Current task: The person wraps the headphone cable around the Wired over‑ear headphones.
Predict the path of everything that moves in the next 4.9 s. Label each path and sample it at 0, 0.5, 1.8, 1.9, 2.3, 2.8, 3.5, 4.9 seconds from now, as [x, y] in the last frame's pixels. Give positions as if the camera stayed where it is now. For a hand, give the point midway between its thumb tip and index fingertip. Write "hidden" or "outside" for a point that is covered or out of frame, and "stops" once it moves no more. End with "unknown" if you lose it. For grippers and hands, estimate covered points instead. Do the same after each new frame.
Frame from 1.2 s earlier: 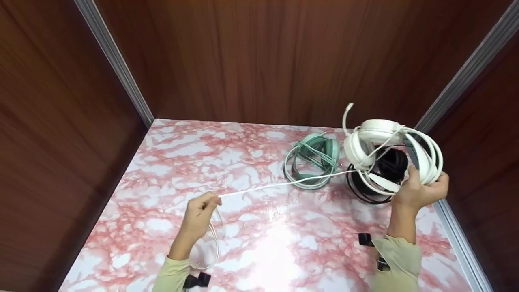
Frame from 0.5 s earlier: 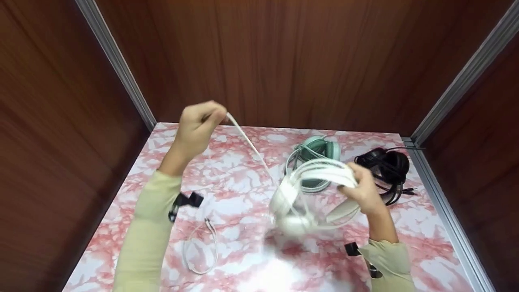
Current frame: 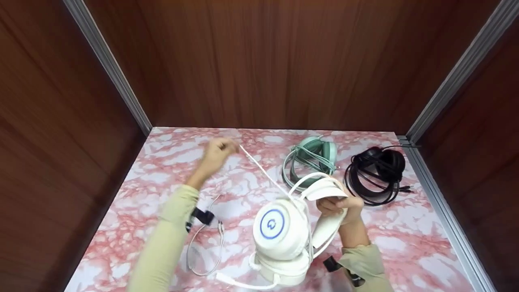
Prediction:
white wired over-ear headphones: [294, 230] [317, 157] [344, 161] [340, 164] [326, 171] [300, 195] [292, 208] [333, 158]
left hand: [243, 146] [267, 186] [242, 202] [242, 199] [244, 189] [257, 163] [252, 164] [268, 213]
right hand: [336, 196] [365, 169] [382, 167] [378, 167] [362, 168] [331, 177] [333, 187] [375, 173]

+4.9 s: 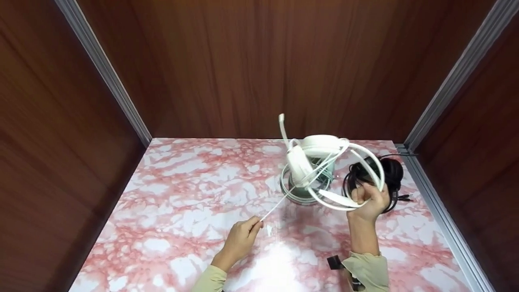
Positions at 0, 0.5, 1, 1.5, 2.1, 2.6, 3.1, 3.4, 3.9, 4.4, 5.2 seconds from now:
white wired over-ear headphones: [330, 168] [355, 166] [364, 170] [318, 188] [287, 240] [282, 225] [280, 208] [284, 203] [269, 207] [244, 194] [225, 178]
left hand: [266, 224] [257, 235] [247, 242] [242, 209] [244, 167] [265, 191] [266, 211] [269, 214] [262, 215] [232, 201] [213, 180]
right hand: [372, 182] [393, 183] [399, 184] [355, 185] [323, 210] [329, 207] [328, 206] [327, 207] [306, 217] [291, 210] [298, 229]

